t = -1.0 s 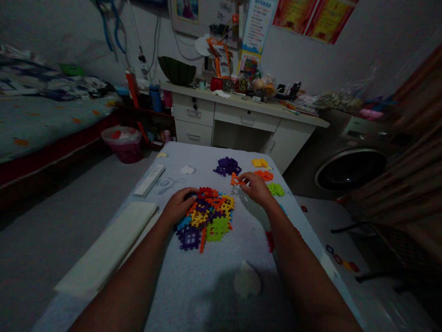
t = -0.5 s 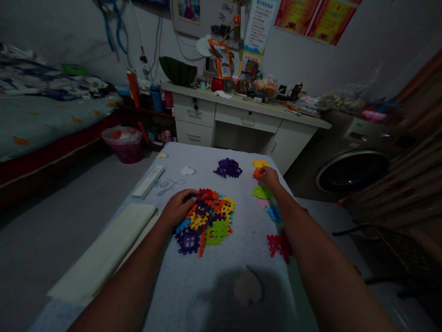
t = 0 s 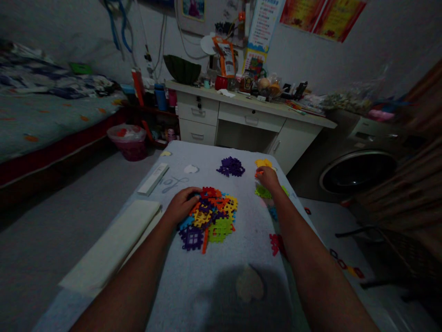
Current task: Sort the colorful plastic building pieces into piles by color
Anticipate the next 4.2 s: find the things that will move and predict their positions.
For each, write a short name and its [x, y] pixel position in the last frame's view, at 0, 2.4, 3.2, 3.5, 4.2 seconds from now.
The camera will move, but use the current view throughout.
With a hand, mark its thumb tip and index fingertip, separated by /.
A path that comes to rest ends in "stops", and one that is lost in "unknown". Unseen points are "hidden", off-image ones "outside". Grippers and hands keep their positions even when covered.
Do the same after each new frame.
orange plastic building piece: [218, 201] [273, 177] hidden hidden hidden
red plastic building piece: [209, 193] [209, 193] [208, 193] [212, 192] [280, 221]
right hand: [259, 175]/[256, 172] [279, 173]/[276, 174] [217, 196]/[211, 193] [221, 190]/[215, 190] [287, 217]/[284, 215]

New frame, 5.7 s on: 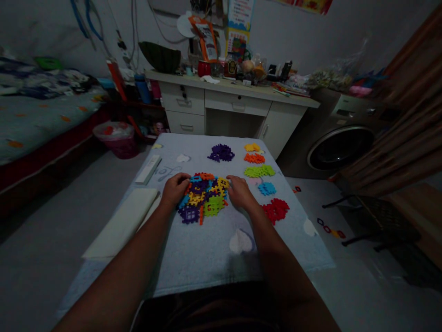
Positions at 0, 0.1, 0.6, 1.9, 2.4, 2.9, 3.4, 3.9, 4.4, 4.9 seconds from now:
yellow plastic building piece: [223, 184] [223, 184] [226, 180] [245, 146] [245, 147] hidden hidden hidden hidden hidden
orange plastic building piece: [207, 176] [207, 176] [207, 176] [207, 176] [207, 176] [205, 177] [220, 164] [263, 154] [262, 159] hidden
right hand: [230, 189]/[224, 180] [228, 188]/[224, 178] [229, 187]/[229, 182] [247, 148]/[247, 146] [244, 148]/[241, 147] [209, 180]/[205, 173] [221, 170]/[221, 164] [264, 157]/[265, 156] [268, 158]/[266, 160] [228, 175]/[225, 172]

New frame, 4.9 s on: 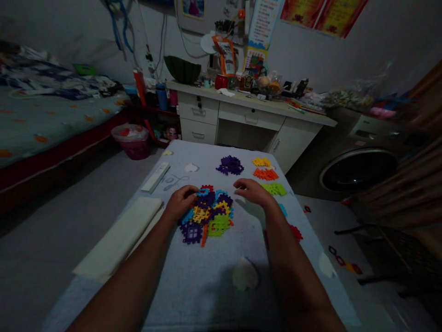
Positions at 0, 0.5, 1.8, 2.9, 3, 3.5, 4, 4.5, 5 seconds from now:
blue plastic building piece: hidden hidden [221, 194] [224, 195] [224, 194] [232, 192] [285, 201] [282, 209] hidden
right hand: [237, 192]/[234, 187] [231, 204]/[226, 193] unknown

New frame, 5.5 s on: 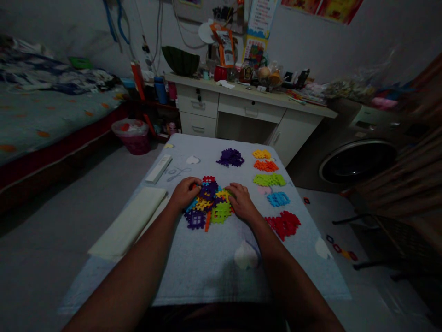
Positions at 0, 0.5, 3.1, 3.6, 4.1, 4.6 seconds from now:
yellow plastic building piece: [223, 196] [227, 192] hidden [257, 152] hidden hidden
green plastic building piece: hidden hidden [229, 193] [229, 193] [229, 193] [262, 174]
right hand: [230, 197]/[224, 190] [235, 195]/[235, 192] unknown

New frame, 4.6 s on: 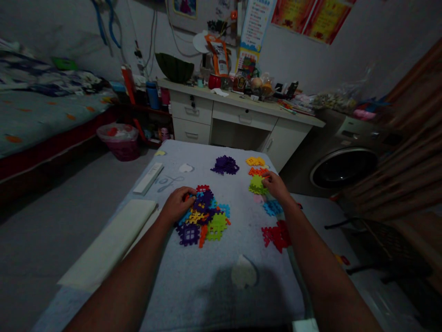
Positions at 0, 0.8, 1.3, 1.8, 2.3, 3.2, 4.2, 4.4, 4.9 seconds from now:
green plastic building piece: [218, 222] [218, 222] [218, 222] [218, 222] [218, 222] [256, 189] stops
green plastic window piece: [213, 233] [213, 233] [213, 233] [213, 233] [213, 233] [213, 233] [213, 233] [220, 228] [229, 207]
right hand: [263, 181]/[261, 178] [267, 189]/[267, 185] [267, 191]/[263, 187] [223, 218]/[222, 210] [220, 219]/[220, 213] [260, 190]/[261, 189] [225, 225]/[223, 217] [225, 222]/[224, 218] [235, 208]/[234, 205]

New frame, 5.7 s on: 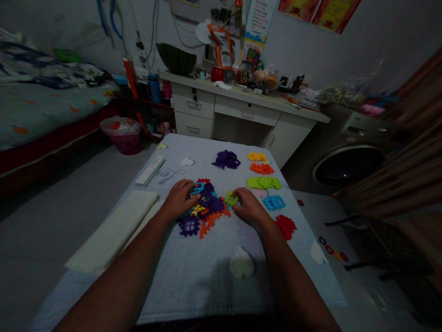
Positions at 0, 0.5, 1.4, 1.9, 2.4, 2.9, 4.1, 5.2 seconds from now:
green plastic window piece: [231, 198] [269, 182] hidden hidden hidden hidden hidden hidden
purple plastic square piece: [216, 205] [216, 205] [216, 205] [216, 204] [228, 177] [231, 165] hidden hidden
blue plastic building piece: [198, 189] [198, 189] [198, 189] [198, 189] [198, 189] [198, 189] [198, 187] [226, 165]
left hand: [200, 195]/[200, 188] [200, 195]/[199, 188] [199, 194]/[199, 188] [198, 194]/[199, 189] [199, 190]/[198, 186] [199, 191]/[199, 186] [189, 187]/[195, 179] [194, 190]/[198, 184]
right hand: [236, 206]/[233, 198] [271, 185]/[271, 180] [251, 190]/[249, 183] [219, 212]/[218, 199] [229, 184]/[231, 172] [232, 172]/[236, 163] [203, 192]/[199, 185] [231, 172]/[229, 164]

